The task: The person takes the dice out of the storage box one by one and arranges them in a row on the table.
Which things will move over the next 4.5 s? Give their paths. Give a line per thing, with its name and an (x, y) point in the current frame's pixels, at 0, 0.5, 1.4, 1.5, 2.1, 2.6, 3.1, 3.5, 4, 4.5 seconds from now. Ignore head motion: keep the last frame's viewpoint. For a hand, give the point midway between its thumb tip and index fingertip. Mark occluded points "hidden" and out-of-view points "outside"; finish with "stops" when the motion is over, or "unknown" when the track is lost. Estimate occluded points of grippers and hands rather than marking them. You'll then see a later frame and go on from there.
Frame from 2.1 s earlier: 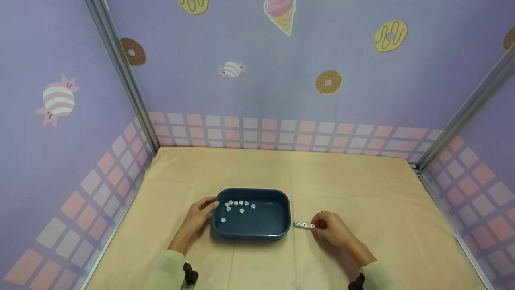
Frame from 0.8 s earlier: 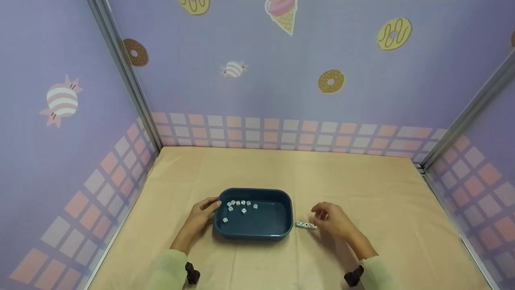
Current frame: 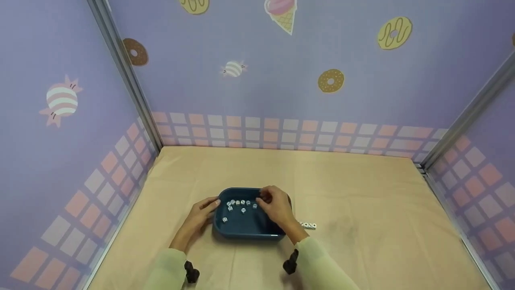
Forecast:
small white die: (255, 205) (255, 205) (256, 211) (256, 211) (275, 211) (317, 217) (319, 225) stops
right hand: (256, 192) (253, 195) (253, 207) (254, 208) (272, 208) (313, 215) (316, 223) (315, 224) (314, 224) (309, 205)

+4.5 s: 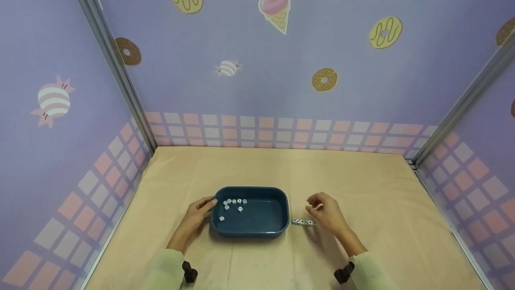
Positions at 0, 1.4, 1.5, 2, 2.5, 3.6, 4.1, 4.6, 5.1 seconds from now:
small white die: (245, 201) (245, 201) (245, 201) (246, 207) (251, 207) (319, 222) stops
right hand: (304, 202) (242, 197) (242, 198) (243, 203) (250, 202) (316, 220) (314, 221) (306, 207) (257, 196)

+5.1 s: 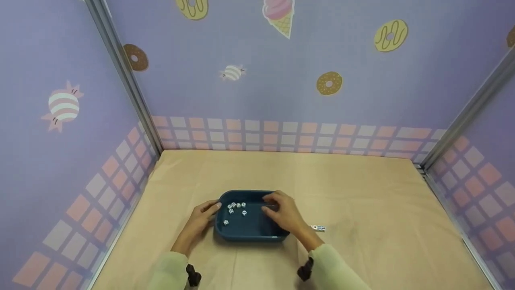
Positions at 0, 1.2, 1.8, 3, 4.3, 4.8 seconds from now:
small white die: (244, 213) (245, 214) (246, 216) (327, 219) (327, 228) (327, 228)
right hand: (261, 200) (243, 210) (243, 212) (322, 217) (322, 227) (322, 223)

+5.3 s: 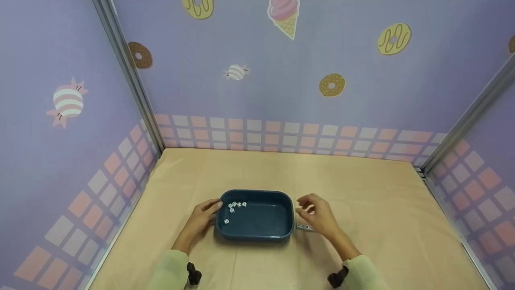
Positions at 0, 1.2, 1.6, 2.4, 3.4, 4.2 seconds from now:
small white die: (244, 204) (244, 204) (244, 204) (246, 213) (275, 214) (334, 226)
right hand: (294, 202) (243, 200) (241, 202) (244, 210) (272, 212) (331, 224)

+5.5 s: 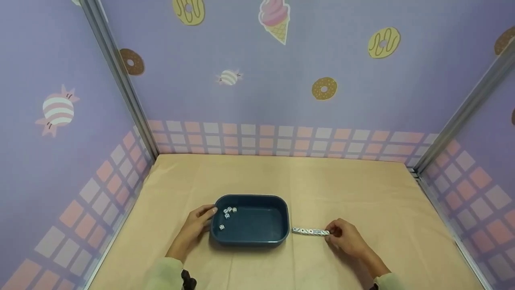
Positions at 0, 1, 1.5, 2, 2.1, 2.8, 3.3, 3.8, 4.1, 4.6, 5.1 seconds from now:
small white die: (234, 209) (234, 209) (234, 209) (234, 209) (234, 209) (234, 218) (235, 221) (271, 210) (310, 210) (332, 228) (331, 233)
right hand: (323, 231) (300, 208) (247, 196) (232, 202) (232, 203) (230, 214) (233, 218) (269, 209) (306, 208) (329, 225) (328, 231)

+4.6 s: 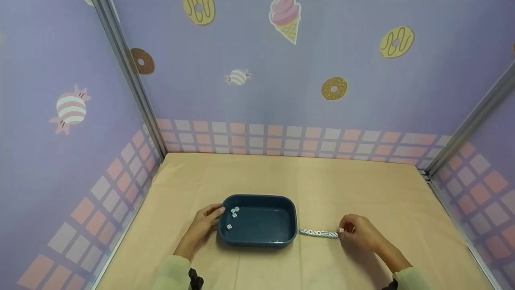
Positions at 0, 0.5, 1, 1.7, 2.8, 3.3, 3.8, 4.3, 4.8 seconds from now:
small white die: (229, 226) (229, 226) (229, 226) (229, 226) (229, 226) (229, 226) (229, 228) (229, 229) (242, 225)
right hand: (338, 227) (336, 233) (335, 233) (335, 228) (234, 212) (228, 221) (226, 224) (225, 224) (241, 223)

